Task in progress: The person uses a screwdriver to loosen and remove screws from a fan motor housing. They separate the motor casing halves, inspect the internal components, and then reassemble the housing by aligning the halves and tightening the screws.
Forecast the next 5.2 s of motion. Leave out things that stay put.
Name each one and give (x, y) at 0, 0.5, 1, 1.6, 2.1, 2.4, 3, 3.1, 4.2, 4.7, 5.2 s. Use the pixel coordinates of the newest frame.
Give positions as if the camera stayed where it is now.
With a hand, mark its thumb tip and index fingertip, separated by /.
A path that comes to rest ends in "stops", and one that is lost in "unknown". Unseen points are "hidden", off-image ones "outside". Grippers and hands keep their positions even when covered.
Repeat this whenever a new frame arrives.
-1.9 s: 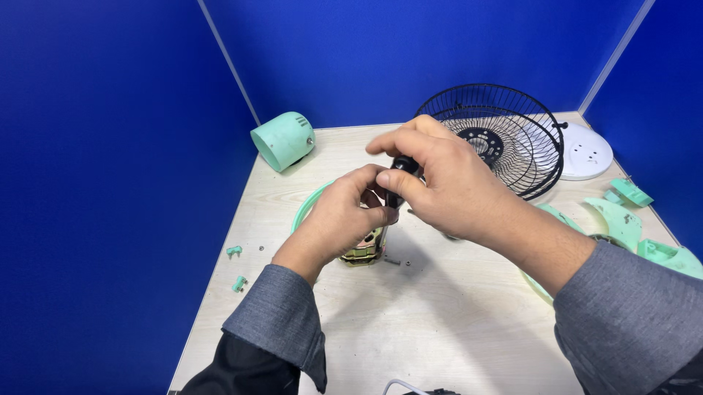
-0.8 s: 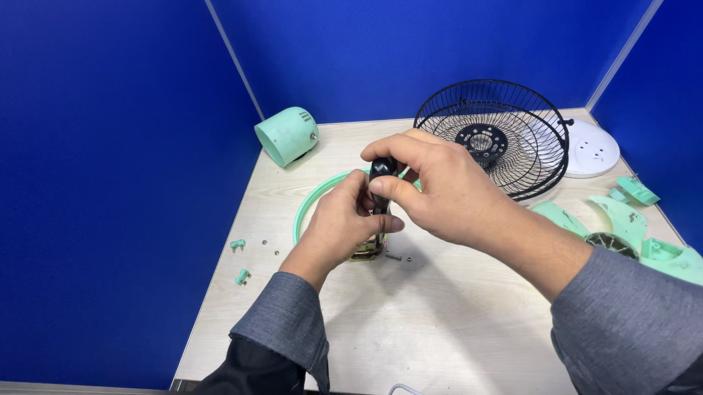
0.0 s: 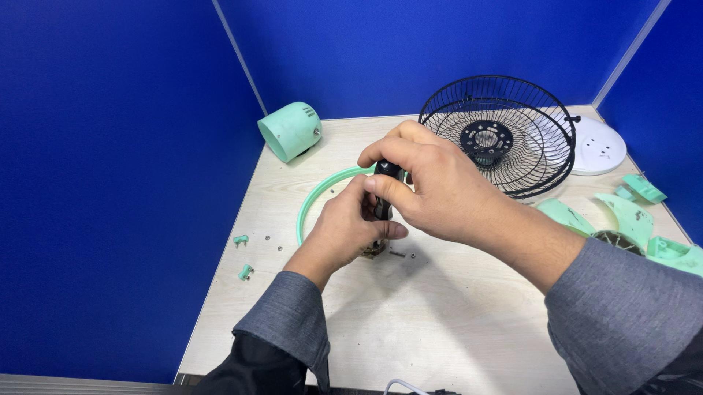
black-handled screwdriver: (383, 202) (376, 200) (376, 199) (378, 204) (461, 204) (475, 225) (448, 275) (444, 271) (438, 271) (423, 262) (425, 261)
brass-coloured fan motor housing: (371, 241) (369, 237) (370, 238) (370, 241) (365, 220) (369, 210) (366, 205) (369, 205) (374, 200) (376, 201) (377, 205)
long silver screw: hidden hidden hidden hidden hidden hidden (374, 198) (373, 196) (375, 182) (378, 185) (379, 192)
left hand: (403, 235)/(379, 198) (399, 225)/(387, 193) (395, 219)/(390, 193) (401, 229)/(377, 206) (360, 262)/(358, 206) (372, 242)/(359, 203) (362, 202)/(345, 186) (366, 197)/(353, 181) (370, 192)/(366, 186) (373, 195)/(369, 187) (374, 202)/(369, 193)
right hand: (372, 184)/(365, 165) (382, 182)/(360, 159) (375, 181)/(356, 162) (373, 188)/(361, 164) (488, 126)/(481, 115) (506, 155)/(493, 154) (397, 203)/(389, 203) (389, 201)/(383, 199) (394, 201)/(388, 197) (393, 193)/(392, 187) (390, 195)/(393, 193)

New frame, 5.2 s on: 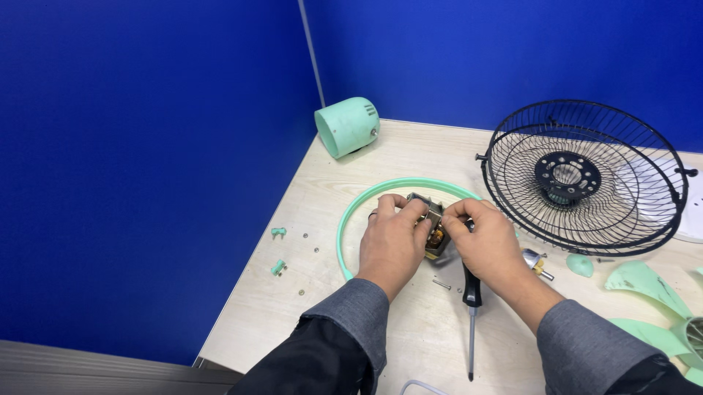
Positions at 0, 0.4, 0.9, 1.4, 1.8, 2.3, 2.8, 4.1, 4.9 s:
black-handled screwdriver: (472, 298) (473, 295) (470, 286) (468, 289) (464, 288) (461, 291) (459, 292) (471, 293) (477, 292)
right hand: (446, 219)/(448, 218) (447, 219)/(449, 217) (446, 214)/(443, 215) (439, 214)/(441, 212) (440, 210)/(442, 205) (441, 212)/(444, 210) (441, 212)/(444, 209) (451, 214)/(451, 213) (449, 212)/(450, 213)

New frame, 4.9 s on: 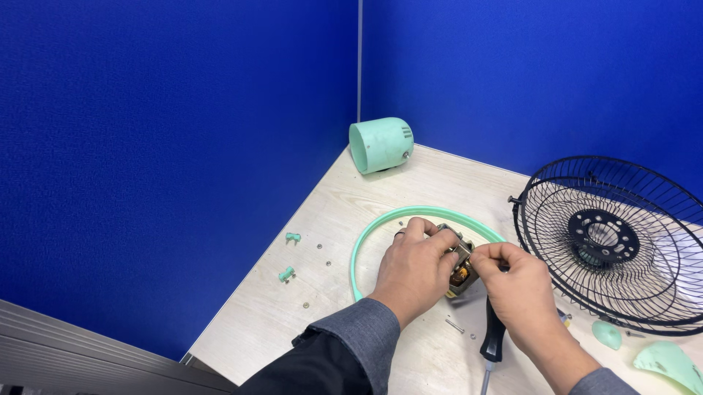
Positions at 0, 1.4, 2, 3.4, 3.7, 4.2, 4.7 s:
black-handled screwdriver: (492, 350) (496, 384) outside outside outside outside outside
brass-coloured fan motor housing: (458, 264) (455, 274) (450, 284) (439, 288) (439, 288) (436, 280) (438, 279)
long silver screw: (465, 248) (466, 264) (470, 293) hidden hidden (475, 334) (475, 334)
left hand: (454, 257)/(455, 245) (463, 252)/(465, 250) (452, 260)/(450, 263) (518, 339)/(520, 333) (511, 349)/(519, 336) (450, 315)/(392, 255) (450, 320)/(396, 255)
right hand: (475, 258)/(475, 259) (471, 275)/(478, 276) (475, 298)/(481, 298) (511, 343)/(510, 332) (505, 348)/(505, 337) (476, 302)/(486, 277) (472, 302)/(474, 284)

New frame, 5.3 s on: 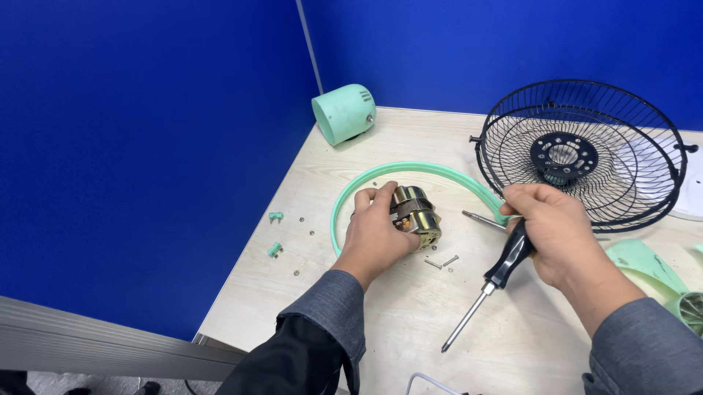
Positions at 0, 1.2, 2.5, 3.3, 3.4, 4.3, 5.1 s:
black-handled screwdriver: (498, 276) (509, 222) (488, 226) (518, 198) (534, 204) (529, 201) (520, 201)
brass-coloured fan motor housing: (414, 216) (434, 218) (438, 219) (424, 207) (425, 206) (428, 213) (430, 214)
left hand: (418, 244)/(391, 184) (440, 249)/(413, 184) (461, 236)/(426, 188) (441, 234)/(415, 176) (439, 234)/(418, 174) (439, 250)/(423, 186) (436, 254)/(426, 188)
right hand: (509, 192)/(504, 196) (556, 234)/(541, 237) (527, 243)/(511, 238) (587, 210)/(591, 193) (605, 201)/(616, 186) (591, 175)/(616, 160) (579, 172)/(601, 161)

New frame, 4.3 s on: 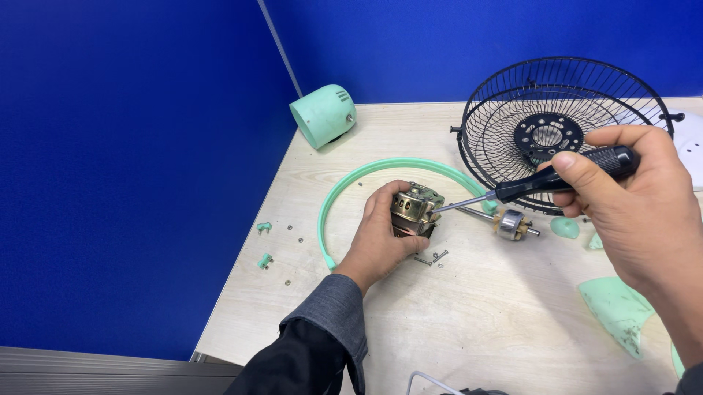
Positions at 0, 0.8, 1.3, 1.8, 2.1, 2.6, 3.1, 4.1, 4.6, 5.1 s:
black-handled screwdriver: (512, 190) (503, 190) (501, 192) (489, 179) (486, 178) (471, 175) (470, 172) (487, 180) (495, 180) (500, 182)
left hand: (430, 247)/(408, 184) (427, 250)/(411, 186) (427, 251)/(412, 186) (431, 258)/(422, 192) (426, 258)/(421, 195) (425, 265)/(428, 200) (429, 262)/(430, 195) stops
right hand: (569, 159)/(592, 141) (557, 157)/(578, 143) (553, 158)/(574, 145) (526, 140)/(539, 123) (532, 146)/(526, 126) (501, 106)/(504, 100) (499, 90)/(502, 102) (532, 125)/(528, 134) (541, 130)/(553, 144) (544, 119)/(557, 134)

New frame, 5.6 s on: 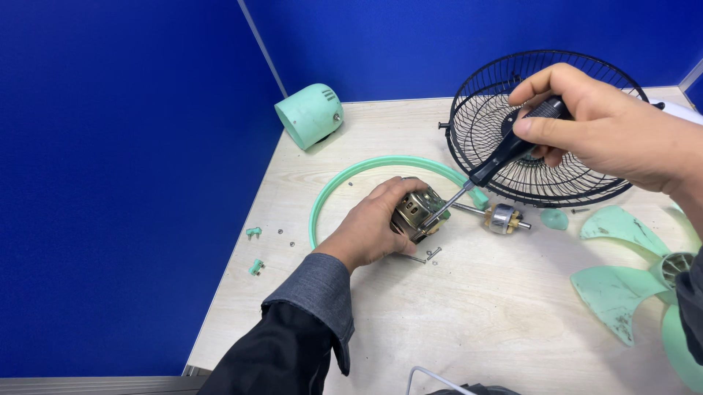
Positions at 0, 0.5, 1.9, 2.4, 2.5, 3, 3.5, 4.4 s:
black-handled screwdriver: (483, 173) (486, 174) (493, 180) (504, 175) (507, 176) (507, 179) (504, 179) (517, 189)
left hand: (413, 257)/(427, 190) (407, 253)/(433, 183) (416, 257)/(410, 181) (421, 252)/(403, 179) (424, 249)/(399, 179) (416, 253)/(399, 189) (410, 251)/(401, 187) (411, 254)/(397, 178)
right hand: (520, 131)/(516, 109) (520, 128)/(527, 109) (522, 125)/(530, 126) (534, 127)/(544, 121) (540, 127)/(548, 123) (548, 120)/(554, 134) (546, 119)/(548, 129) (574, 128)/(558, 152)

